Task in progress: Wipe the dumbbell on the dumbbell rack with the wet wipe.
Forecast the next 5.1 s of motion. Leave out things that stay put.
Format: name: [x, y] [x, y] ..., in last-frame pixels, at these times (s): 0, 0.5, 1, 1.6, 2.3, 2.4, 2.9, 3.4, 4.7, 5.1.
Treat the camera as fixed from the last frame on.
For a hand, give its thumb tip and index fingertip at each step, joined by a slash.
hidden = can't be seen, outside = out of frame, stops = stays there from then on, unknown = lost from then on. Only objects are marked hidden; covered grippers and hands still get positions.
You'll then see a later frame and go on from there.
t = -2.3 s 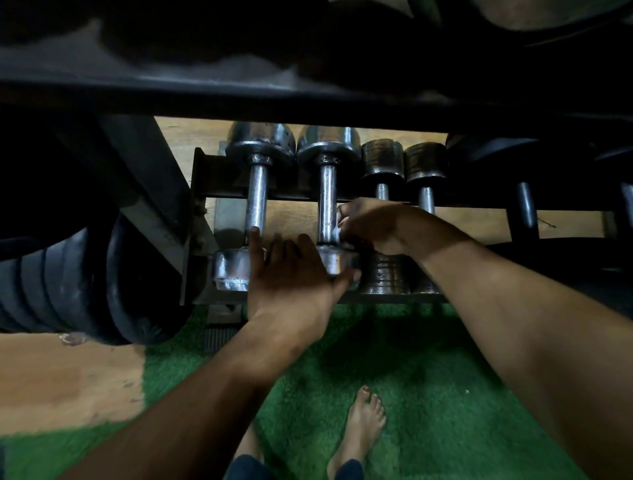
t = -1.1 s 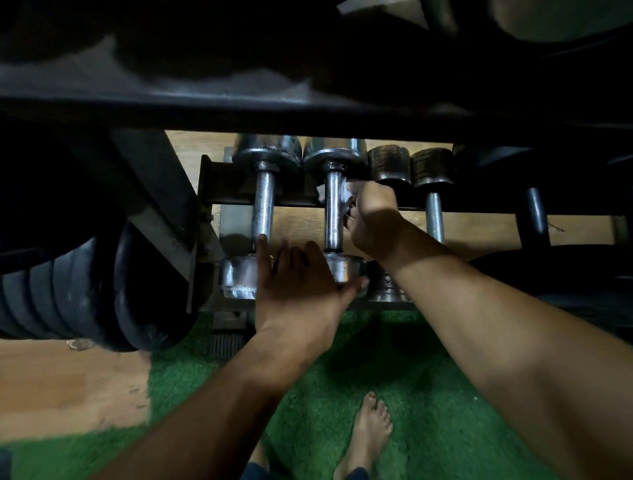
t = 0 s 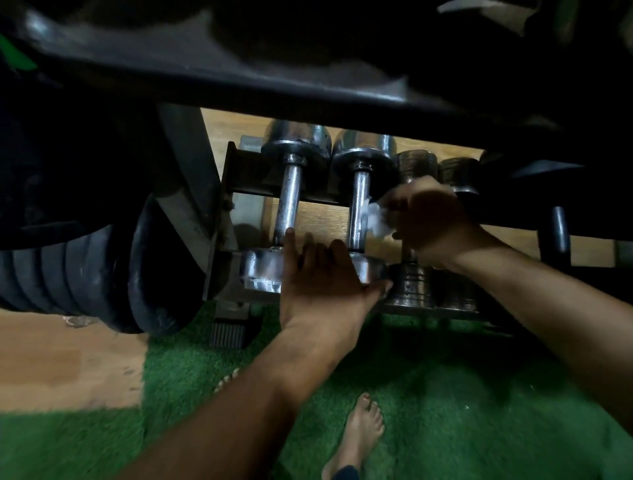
white wet wipe: [377, 220] hidden hidden [414, 232] [415, 237] [406, 258] [402, 234] [397, 212] [424, 245] [425, 215]
left hand: [387, 280]/[327, 244] [383, 277]/[326, 244] [387, 280]/[331, 240] [382, 284]/[319, 261] [432, 354]/[414, 276] [424, 355]/[411, 277] [410, 346]/[412, 276] [420, 348]/[412, 276] stops

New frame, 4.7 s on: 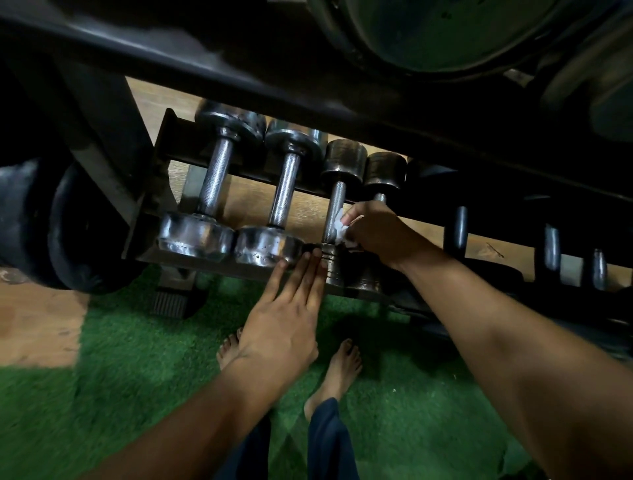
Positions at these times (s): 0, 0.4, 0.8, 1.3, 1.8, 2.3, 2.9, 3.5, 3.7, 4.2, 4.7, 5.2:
white wet wipe: [342, 228] [350, 202] [332, 194] [308, 184] [325, 212] [343, 239] [337, 203] [346, 199] [352, 197] [365, 239] [365, 243] [373, 241]
left hand: [322, 322]/[317, 252] [321, 318]/[317, 253] [320, 314]/[316, 252] [323, 316]/[316, 252] [319, 314]/[314, 253] [324, 321]/[315, 254] [323, 322]/[316, 255] [341, 332]/[322, 254] [361, 331]/[336, 254] [382, 335]/[387, 269] stops
right hand: [348, 236]/[344, 227] [354, 206]/[345, 200] unknown

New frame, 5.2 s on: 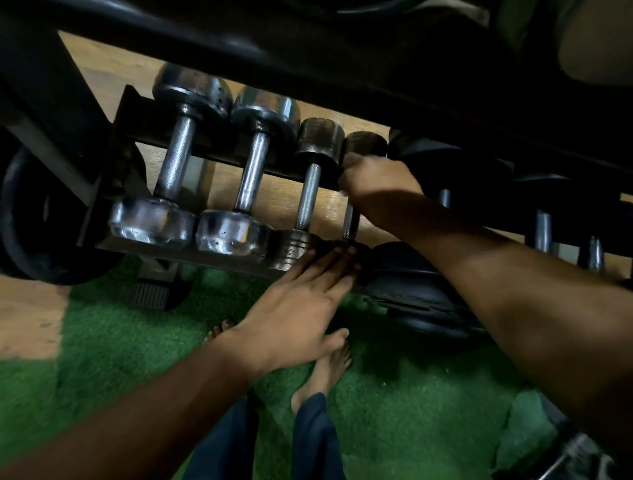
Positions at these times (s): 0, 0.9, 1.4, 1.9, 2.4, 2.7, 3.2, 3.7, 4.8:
white wet wipe: [348, 227] [363, 223] [358, 217] [360, 217] [371, 184] [364, 198] [364, 229] [361, 221] hidden
right hand: [346, 181]/[348, 180] [363, 228]/[358, 224] [358, 221]/[364, 215] [357, 213]/[364, 208] [375, 191]/[375, 185] [367, 207]/[368, 207] [369, 233]/[367, 232] [369, 220]/[358, 215] [343, 204]/[344, 207]

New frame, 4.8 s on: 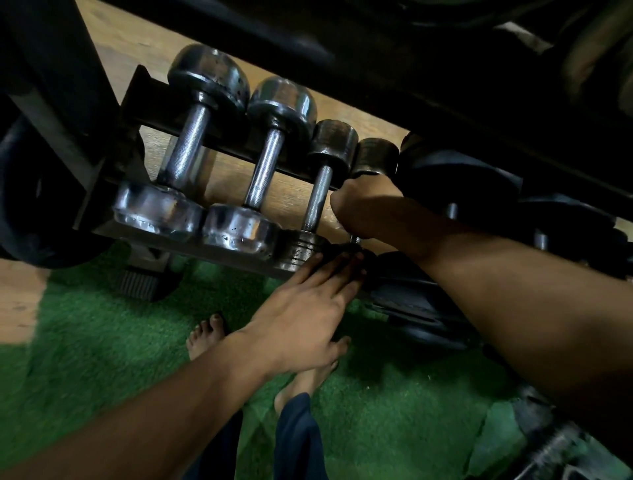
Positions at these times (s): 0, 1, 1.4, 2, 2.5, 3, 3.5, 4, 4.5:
white wet wipe: hidden [418, 220] [460, 243] [446, 244] [436, 219] [448, 244] [464, 214] [462, 216] [454, 243]
left hand: [357, 339]/[364, 266] [401, 311]/[388, 259] [489, 290]/[395, 230] [499, 295]/[396, 231] [498, 292]/[396, 231] [497, 289]/[395, 231] [498, 287]/[396, 228] [493, 287]/[396, 230] [492, 288]/[396, 231]
right hand: [350, 210]/[350, 212] [420, 226]/[421, 225] [442, 251]/[436, 249] [444, 253]/[439, 251] [443, 226]/[436, 220] [450, 249]/[456, 246] [458, 226]/[464, 223] [453, 229]/[459, 215] [450, 257]/[446, 261]

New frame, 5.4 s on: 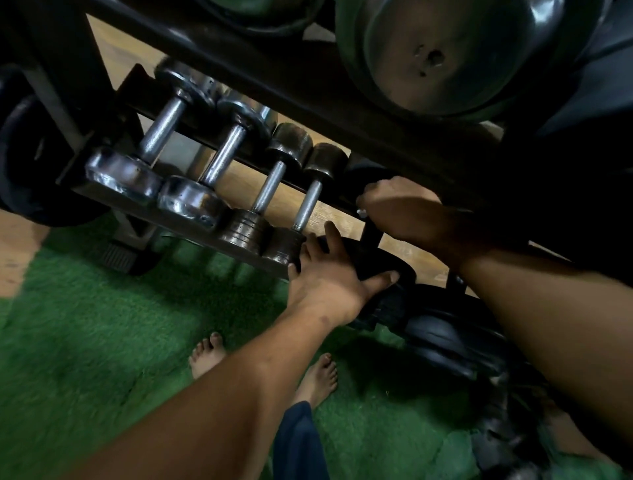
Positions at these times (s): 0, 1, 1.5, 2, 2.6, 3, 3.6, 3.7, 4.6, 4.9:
white wet wipe: [361, 212] [381, 226] [392, 233] [385, 240] [389, 235] [396, 216] [383, 214] [390, 218] [469, 245] [456, 282]
left hand: [395, 273]/[326, 219] [395, 273]/[329, 218] [395, 273]/[327, 219] [394, 273]/[327, 221] [394, 275]/[331, 222] [394, 274]/[329, 221] [393, 273]/[331, 220] [394, 274]/[331, 221] [468, 314]/[422, 258] [509, 344]/[435, 276]
right hand: [368, 208]/[370, 212] [359, 228]/[358, 229] [396, 226]/[388, 227] [380, 254]/[370, 254] [387, 246]/[378, 235] [393, 225]/[397, 215] [388, 225]/[385, 209] [393, 229]/[390, 214] [471, 250]/[466, 239] [470, 287]/[459, 275]

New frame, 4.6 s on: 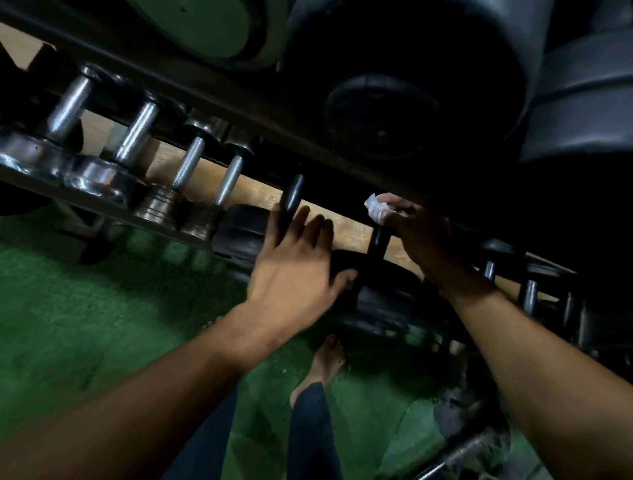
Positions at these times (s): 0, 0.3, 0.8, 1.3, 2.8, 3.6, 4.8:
white wet wipe: [377, 208] [375, 247] [377, 245] [384, 227] [395, 227] [389, 249] [391, 244]
left hand: [355, 269]/[323, 220] [399, 296]/[342, 239] [399, 297]/[340, 239] [396, 296]/[340, 239] [391, 299]/[342, 238] stops
right hand: [379, 213]/[374, 202] [388, 251]/[378, 241] [381, 244]/[375, 244] [390, 228]/[379, 226] [397, 243]/[398, 225] [389, 254]/[391, 254] [389, 262]/[384, 257]

